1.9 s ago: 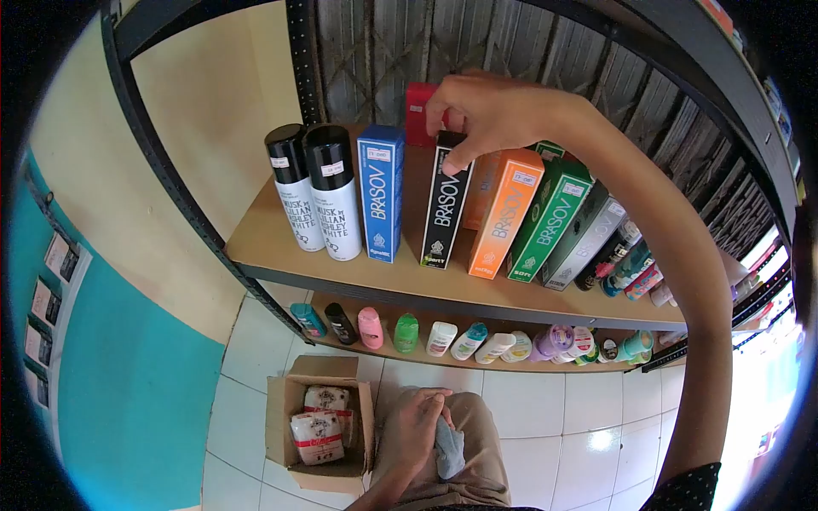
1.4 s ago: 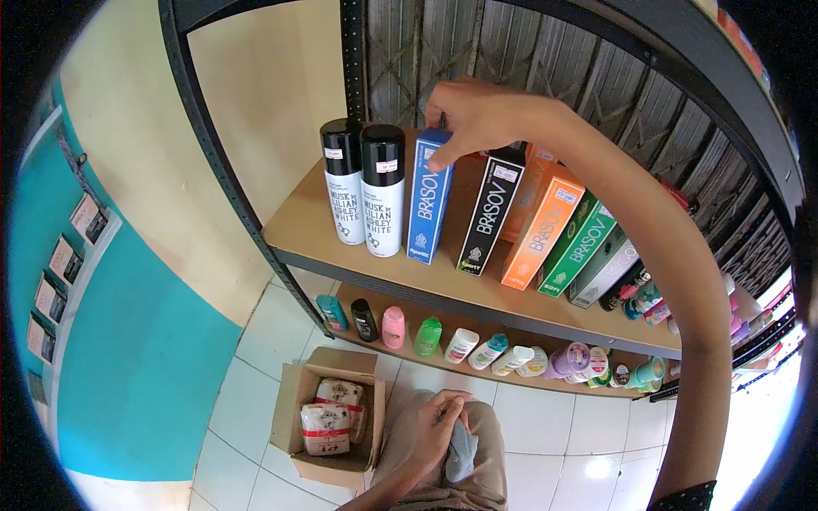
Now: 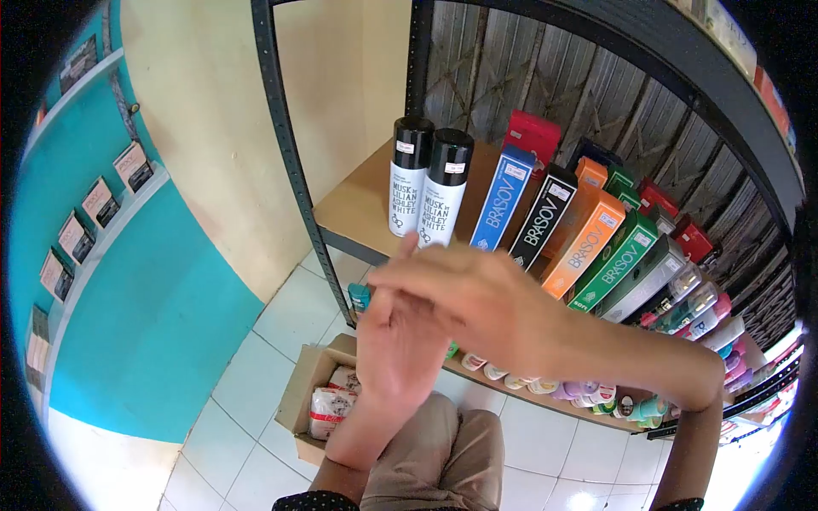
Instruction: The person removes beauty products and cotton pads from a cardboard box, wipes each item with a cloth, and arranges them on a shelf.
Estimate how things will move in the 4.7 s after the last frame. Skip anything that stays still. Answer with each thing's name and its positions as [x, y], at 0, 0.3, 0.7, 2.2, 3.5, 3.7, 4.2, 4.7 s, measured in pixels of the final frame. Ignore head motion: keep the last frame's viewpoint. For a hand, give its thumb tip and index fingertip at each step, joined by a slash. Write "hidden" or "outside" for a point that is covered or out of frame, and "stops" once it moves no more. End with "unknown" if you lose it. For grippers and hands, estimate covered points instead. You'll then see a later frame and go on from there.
white musk spray can with black cap: [408, 178] [408, 178] [405, 178] [452, 198] stops
white musk spray can with black cap: [444, 189] [444, 189] [454, 181] [466, 123] stops
gray cloth: [527, 299] [547, 175] [517, 147] [540, 125] [482, 438] [429, 421] [476, 467] [499, 474]
white cotton pad pack with red stripe: [331, 411] [331, 411] [331, 411] [331, 411] [366, 392] [450, 411] [354, 227] [360, 199]
left hand: [387, 266]/[421, 234] [392, 196]/[354, 161] [420, 200]/[405, 167] [458, 225]/[442, 188] [362, 404]/[350, 386] [425, 423]/[411, 395] [330, 236]/[348, 197] [333, 193]/[363, 163]
right hand: [441, 310]/[395, 281] [456, 120]/[484, 110] [464, 160]/[465, 114] [476, 116]/[488, 91] [498, 435]/[502, 414] [431, 445]/[423, 425] [494, 465]/[488, 444] [515, 473]/[513, 450]

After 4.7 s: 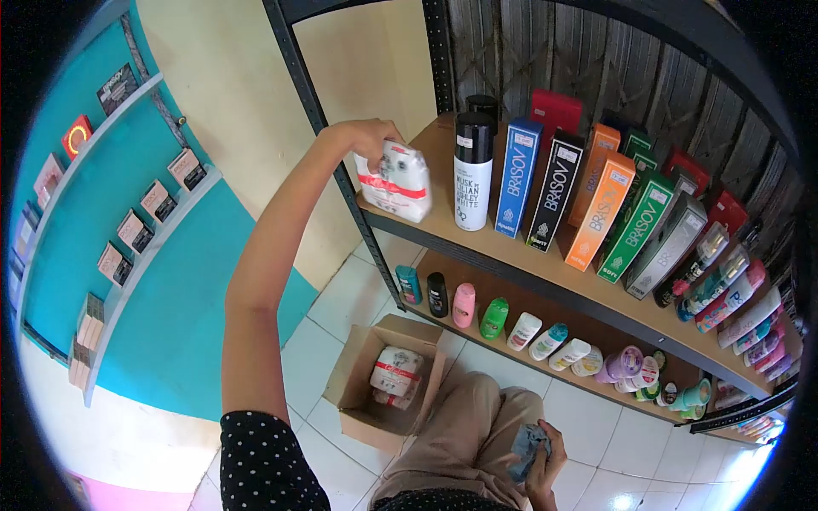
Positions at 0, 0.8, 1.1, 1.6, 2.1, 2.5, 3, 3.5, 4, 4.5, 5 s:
gray cloth: [528, 450] [537, 449] [539, 450] [539, 449] [539, 449] [538, 456] [535, 430] [479, 347] [535, 366] [531, 402] [547, 430]
white cotton pad pack with red stripe: [396, 370] [396, 370] [396, 370] [396, 370] [396, 370] [398, 370] [383, 372] [479, 362] [469, 358] [486, 371] [411, 67]
left hand: [369, 178]/[395, 150] [365, 176]/[393, 154] [385, 178]/[408, 156] [391, 180]/[420, 148] [333, 257]/[318, 248] [400, 373]/[373, 380] [378, 379]/[364, 366] [454, 384]/[443, 333] [448, 385]/[426, 318] [432, 377]/[486, 324] [362, 61]/[395, 36]
right hand: [544, 449]/[543, 425] [551, 449]/[551, 424] [555, 445]/[553, 424] [555, 449]/[554, 424] [554, 444]/[552, 423] [564, 439]/[565, 433] [554, 417]/[541, 407] [459, 389]/[457, 349] [531, 374]/[540, 347] [489, 403]/[507, 366] [518, 431]/[538, 397]

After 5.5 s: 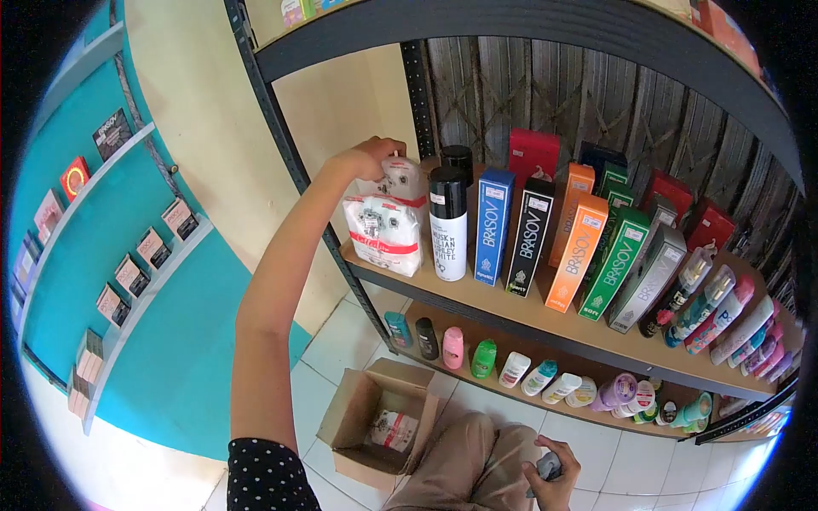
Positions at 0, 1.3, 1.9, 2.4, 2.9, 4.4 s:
white cotton pad pack with red stripe: [394, 431] [394, 431] [394, 431] [394, 431] [389, 432] [474, 423]
left hand: [378, 182]/[397, 157] [383, 192]/[405, 170] [378, 190]/[405, 166] [363, 354]/[355, 345] [387, 427]/[395, 427] [455, 428]/[453, 364]
right hand: [527, 465]/[541, 441] [536, 457]/[549, 437] [539, 459]/[553, 439] [546, 463]/[555, 443] [569, 455]/[563, 458] [484, 447]/[501, 419]

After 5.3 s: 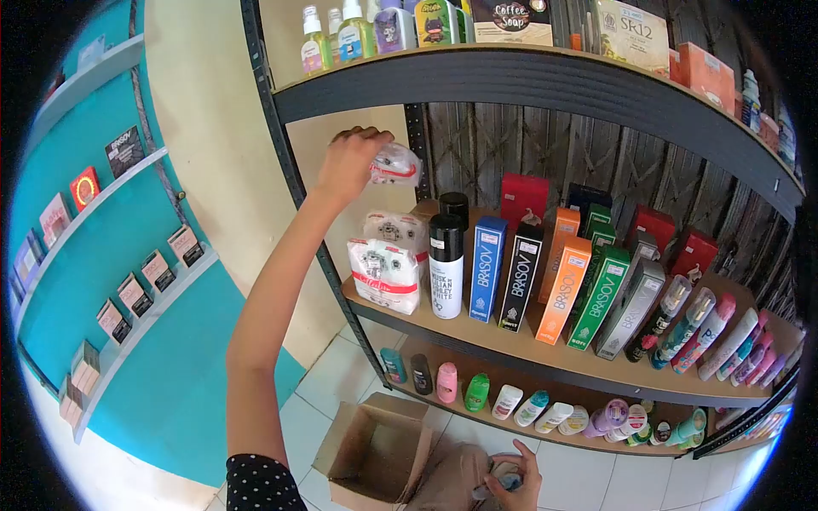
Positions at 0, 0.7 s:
gray cloth: [504, 479] [527, 477]
white cotton pad pack with red stripe: [394, 165] [418, 207]
left hand: [364, 155]/[387, 139] [408, 202]/[430, 195]
right hand: [497, 475]/[520, 442] [517, 470]/[533, 449]

